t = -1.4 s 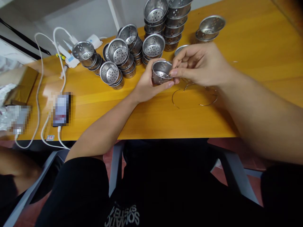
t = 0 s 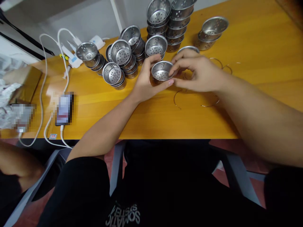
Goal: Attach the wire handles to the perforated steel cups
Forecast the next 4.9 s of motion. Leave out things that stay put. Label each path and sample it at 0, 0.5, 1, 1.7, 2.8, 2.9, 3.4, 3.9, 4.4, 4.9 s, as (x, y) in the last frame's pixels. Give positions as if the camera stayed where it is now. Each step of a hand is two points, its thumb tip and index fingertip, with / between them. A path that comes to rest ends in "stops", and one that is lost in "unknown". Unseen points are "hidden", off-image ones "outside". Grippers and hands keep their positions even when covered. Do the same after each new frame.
perforated steel cup: (162, 72) (154, 76) (141, 66) stops
perforated steel cup: (189, 51) (189, 51) (189, 51) (184, 57) (187, 58) (186, 58) (162, 79) (160, 74) stops
left hand: (171, 82)/(162, 58) (186, 106)/(178, 105) (177, 100)/(170, 101) (164, 85)/(164, 78) (166, 86)/(167, 81) (167, 86)/(167, 77) (172, 89)/(166, 61) (167, 84)/(162, 59) (168, 84)/(163, 61) (168, 84)/(161, 59)
right hand: (171, 84)/(167, 77) (162, 85)/(158, 79) (170, 70)/(163, 71) (188, 54)/(186, 52) (181, 69)/(192, 42) (180, 69)/(190, 40) (180, 73)/(176, 48) (195, 76)/(197, 69) (192, 85)/(191, 80) (189, 81)/(192, 73)

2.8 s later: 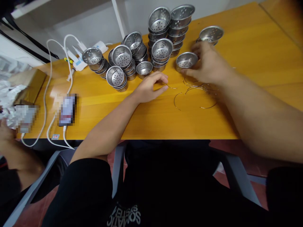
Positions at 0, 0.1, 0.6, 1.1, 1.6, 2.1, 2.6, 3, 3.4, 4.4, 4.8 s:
perforated steel cup: (186, 62) (185, 62) (163, 81) (161, 77) (163, 78) (162, 76) (162, 75) (159, 75) (162, 73) (167, 77) (167, 77)
curved wire handle: hidden hidden hidden hidden (189, 77) (188, 76) (188, 56) (186, 59) (187, 57) (174, 68) (173, 69)
left hand: (167, 88)/(167, 84) (168, 88)/(167, 80) (172, 91)/(166, 65) (167, 86)/(162, 63) (169, 87)/(164, 65) (168, 86)/(162, 63) (167, 85)/(161, 61) (169, 87)/(161, 61) (166, 84)/(162, 58) (175, 88)/(166, 60) (176, 88)/(165, 60)
right hand: (181, 72)/(190, 48) (180, 73)/(188, 46) (180, 77)/(175, 54) (194, 80)/(195, 73) (192, 88)/(190, 83) (189, 84)/(191, 76) (190, 60)/(186, 53) (188, 65)/(187, 56) (187, 58)/(185, 53) (174, 72)/(173, 64) (173, 68)/(169, 63)

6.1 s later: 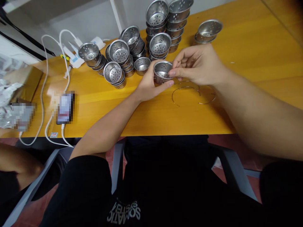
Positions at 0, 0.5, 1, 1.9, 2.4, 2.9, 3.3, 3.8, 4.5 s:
perforated steel cup: (163, 72) (162, 72) (159, 69) (159, 71) (160, 69) (161, 64) (153, 60) (144, 58) (145, 60)
left hand: (170, 84)/(165, 61) (169, 84)/(165, 60) (167, 79)/(158, 55) (166, 81)/(158, 59) (167, 81)/(160, 53) (167, 78)/(156, 51) (157, 71)/(156, 69) (147, 66)/(152, 62) (147, 67)/(154, 64)
right hand: (175, 78)/(171, 68) (172, 79)/(170, 70) (174, 65)/(167, 66) (171, 72)/(163, 74) (167, 73)/(158, 75) (170, 83)/(168, 68) (169, 80)/(165, 67) (170, 77)/(167, 69) (173, 79)/(170, 70)

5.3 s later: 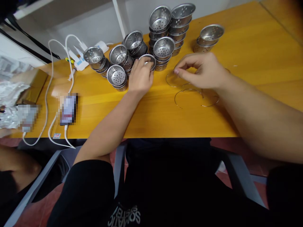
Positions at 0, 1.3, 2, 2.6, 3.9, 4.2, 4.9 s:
perforated steel cup: (211, 35) (214, 27) (166, 71) (169, 74) (162, 71) (161, 70) (161, 73)
curved wire handle: hidden hidden (200, 67) (195, 68) (195, 66) (194, 66) (191, 56)
left hand: (151, 74)/(156, 67) (172, 91)/(171, 92) (169, 83)/(163, 62) (172, 86)/(166, 66) (170, 82)/(161, 59) stops
right hand: (176, 71)/(174, 71) (204, 39)/(211, 37) (205, 56)/(206, 50) (205, 76)/(202, 68) (198, 60)/(196, 55) (196, 51)/(192, 47) (190, 56)/(189, 51)

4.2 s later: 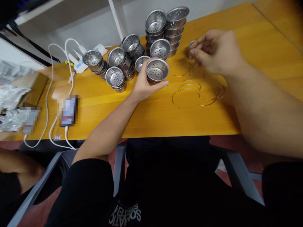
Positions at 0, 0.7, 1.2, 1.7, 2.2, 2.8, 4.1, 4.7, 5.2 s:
perforated steel cup: (157, 71) (157, 74) (163, 77) (165, 78) (165, 79) (162, 76) (161, 74) (160, 69) (144, 57)
curved wire handle: (190, 67) (187, 58) (170, 71) (168, 76) (168, 77) (165, 79) hidden hidden hidden
left hand: (166, 82)/(156, 57) (167, 83)/(158, 58) (171, 91)/(162, 61) (173, 93)/(165, 65) (173, 92)/(165, 68) (170, 88)/(163, 67) (167, 85)/(161, 61) (169, 79)/(157, 54) (149, 67)/(146, 46)
right hand: (191, 52)/(188, 49) (185, 58)/(184, 52) (170, 69)/(169, 68) (169, 74)/(171, 67) (169, 71)/(169, 66) (178, 82)/(175, 71) (171, 83)/(160, 80) (171, 85)/(167, 67) (173, 71)/(166, 64)

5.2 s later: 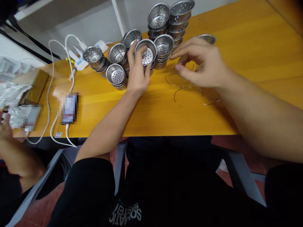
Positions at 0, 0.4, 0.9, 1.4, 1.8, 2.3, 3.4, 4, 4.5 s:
perforated steel cup: (206, 40) (206, 40) (203, 45) (201, 47) (167, 70) (165, 73) (165, 73) (167, 74) (162, 76)
curved wire handle: hidden hidden hidden (193, 79) hidden hidden (192, 67) (199, 37) (187, 49)
left hand: (151, 64)/(148, 41) (153, 65)/(148, 55) (160, 66)/(152, 43) (171, 84)/(173, 80) (172, 83)/(166, 57) (171, 84)/(165, 61) (170, 84)/(164, 64) (171, 87)/(167, 61) (172, 89)/(165, 65)
right hand: (177, 68)/(169, 60) (177, 67)/(170, 62) (188, 58)/(185, 44) (199, 53)/(203, 48) (178, 78)/(174, 66) unknown

